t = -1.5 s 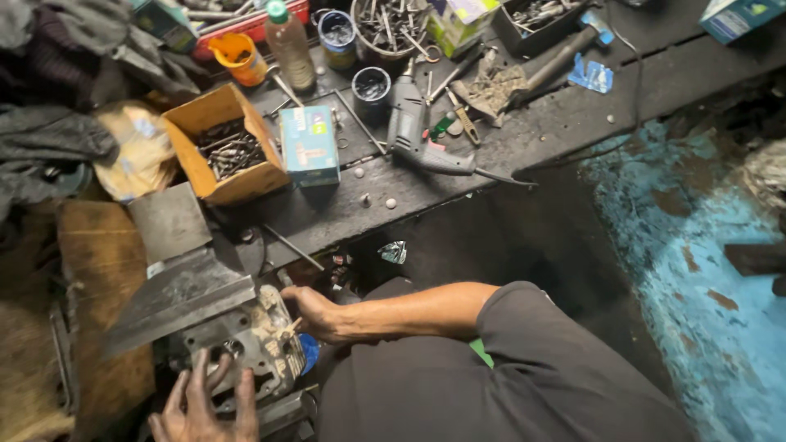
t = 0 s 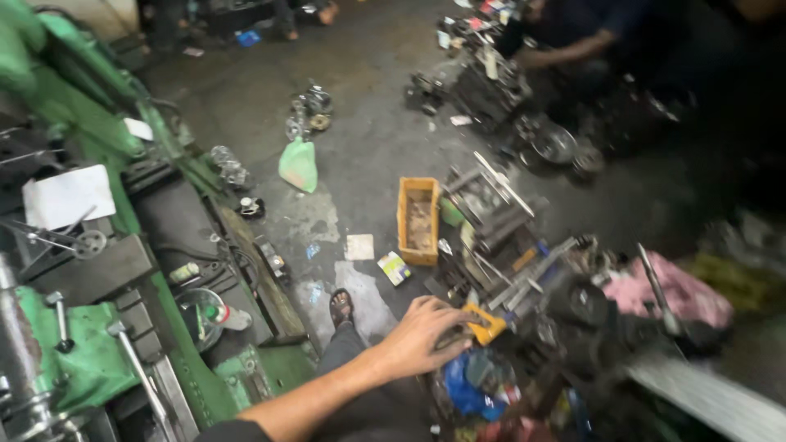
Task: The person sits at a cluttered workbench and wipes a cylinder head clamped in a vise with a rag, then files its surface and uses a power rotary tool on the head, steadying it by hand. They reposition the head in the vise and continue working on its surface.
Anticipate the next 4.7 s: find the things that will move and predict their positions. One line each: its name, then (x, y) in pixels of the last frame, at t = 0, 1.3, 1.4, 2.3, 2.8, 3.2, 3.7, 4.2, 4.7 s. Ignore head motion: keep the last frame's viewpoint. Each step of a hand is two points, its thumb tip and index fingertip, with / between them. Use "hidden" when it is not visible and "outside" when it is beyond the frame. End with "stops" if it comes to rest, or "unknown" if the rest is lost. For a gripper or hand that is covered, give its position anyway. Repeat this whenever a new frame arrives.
left hand: (467, 349)/(475, 320) (318, 24)/(317, 17) (317, 3)/outside outside outside outside outside outside outside
right hand: (503, 375)/(497, 365) (368, 12)/(368, 14) outside outside outside outside outside outside outside

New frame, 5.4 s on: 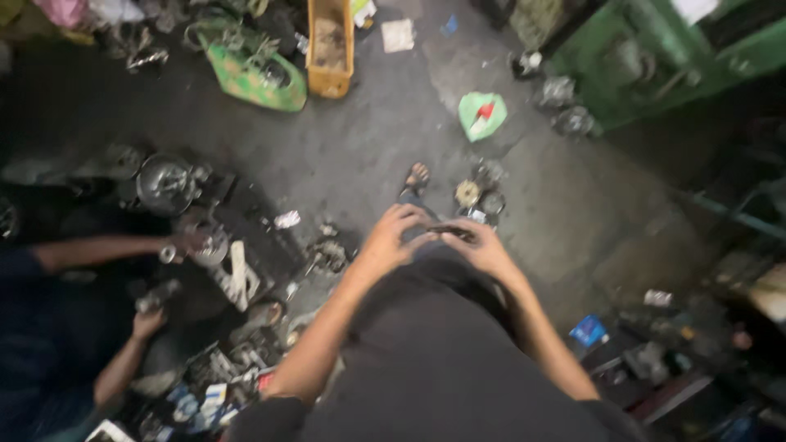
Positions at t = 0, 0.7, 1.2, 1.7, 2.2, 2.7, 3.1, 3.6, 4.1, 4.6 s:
left hand: (434, 239)/(429, 227) outside outside outside outside outside outside outside outside outside
right hand: (445, 237)/(442, 227) outside outside outside outside outside outside outside outside outside

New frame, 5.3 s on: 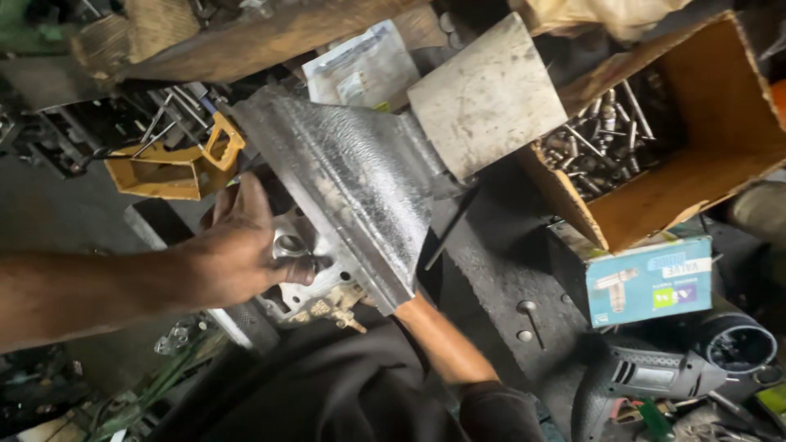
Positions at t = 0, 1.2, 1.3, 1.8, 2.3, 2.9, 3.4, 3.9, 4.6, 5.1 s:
grey corded electric drill: (639, 374) (639, 374) (639, 374) (654, 368) outside (457, 334) (423, 274) (420, 269) (412, 274) (420, 269)
left hand: (309, 281)/(271, 181) (292, 194)/(281, 156) (271, 231)/(280, 180) outside outside (474, 398)/(472, 359) (432, 261)/(424, 248) (428, 237)/(430, 218) (437, 226)/(428, 194) (428, 224)/(426, 228)
right hand: (346, 242)/(342, 217) (391, 259)/(388, 245) (385, 259)/(384, 248) (576, 364)/(672, 392) outside (462, 358)/(453, 337) (430, 291)/(439, 280) (420, 283)/(430, 271) (399, 291)/(416, 276) (419, 282)/(424, 253)

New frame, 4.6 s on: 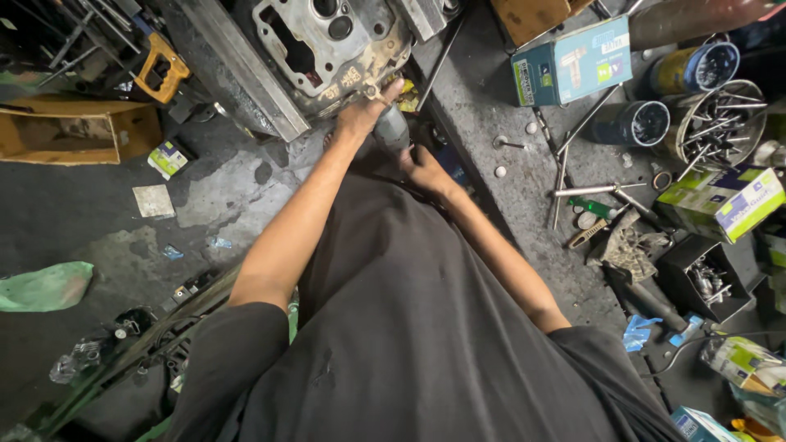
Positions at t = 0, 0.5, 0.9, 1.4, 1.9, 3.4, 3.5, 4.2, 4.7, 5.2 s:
grey corded electric drill: (391, 129) (398, 127) (401, 129) (406, 133) (406, 136) (400, 147) (396, 145) (390, 141) (398, 148) (393, 144)
plastic oil bottle with green cap: (694, 17) (694, 17) (694, 17) (694, 17) (694, 17) (489, 112) (504, 102) (482, 125) (584, 74) (688, 22)
left hand: (410, 74)/(400, 45) (405, 66)/(399, 84) (402, 70)/(399, 73) (414, 106)/(403, 90) (403, 97)/(391, 89) (417, 120)/(421, 93) (414, 118)/(419, 95) (394, 105)/(411, 87) (410, 122)/(412, 116) (405, 112)/(396, 101)
right hand: (381, 140)/(392, 139) (396, 140)/(396, 118) (396, 139)/(404, 121) (397, 139)/(396, 144) (604, 79)/(635, 62) (415, 97)/(451, 45) (408, 89)/(447, 34) (408, 104)/(445, 71) unknown

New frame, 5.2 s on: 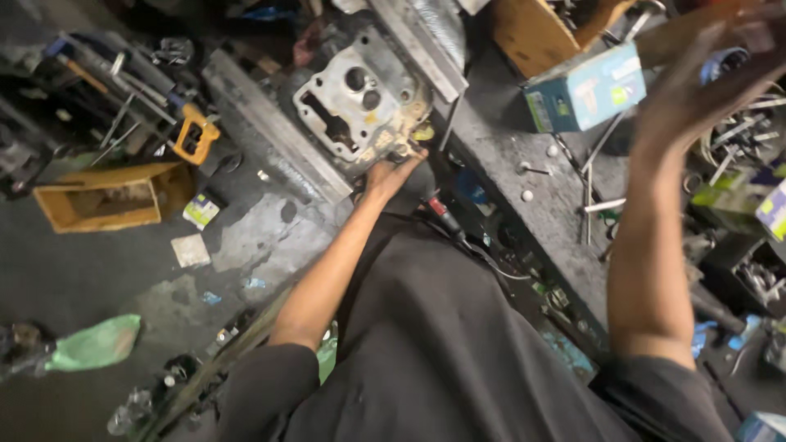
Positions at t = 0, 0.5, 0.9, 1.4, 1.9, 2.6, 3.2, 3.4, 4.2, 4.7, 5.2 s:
grey corded electric drill: (421, 185) (426, 193) (436, 201) (432, 195) (433, 207) (424, 174) stops
left hand: (426, 151)/(415, 140) (425, 152)/(424, 127) (432, 161)/(431, 136) (423, 174)/(421, 146) (425, 194)/(417, 174) (434, 144)/(414, 127) (423, 151)/(396, 137) (421, 156)/(396, 136) (424, 160)/(412, 135) (422, 159)/(409, 136) (422, 158)/(415, 142)
right hand: (648, 68)/(716, 37) (380, 156)/(367, 105) (385, 150)/(377, 94) (454, 212)/(465, 206) (432, 216)/(428, 190) (428, 185)/(424, 188) (428, 183)/(425, 179) (428, 184)/(421, 179) (430, 184)/(432, 176) (426, 185)/(427, 183) (427, 184)/(425, 183)

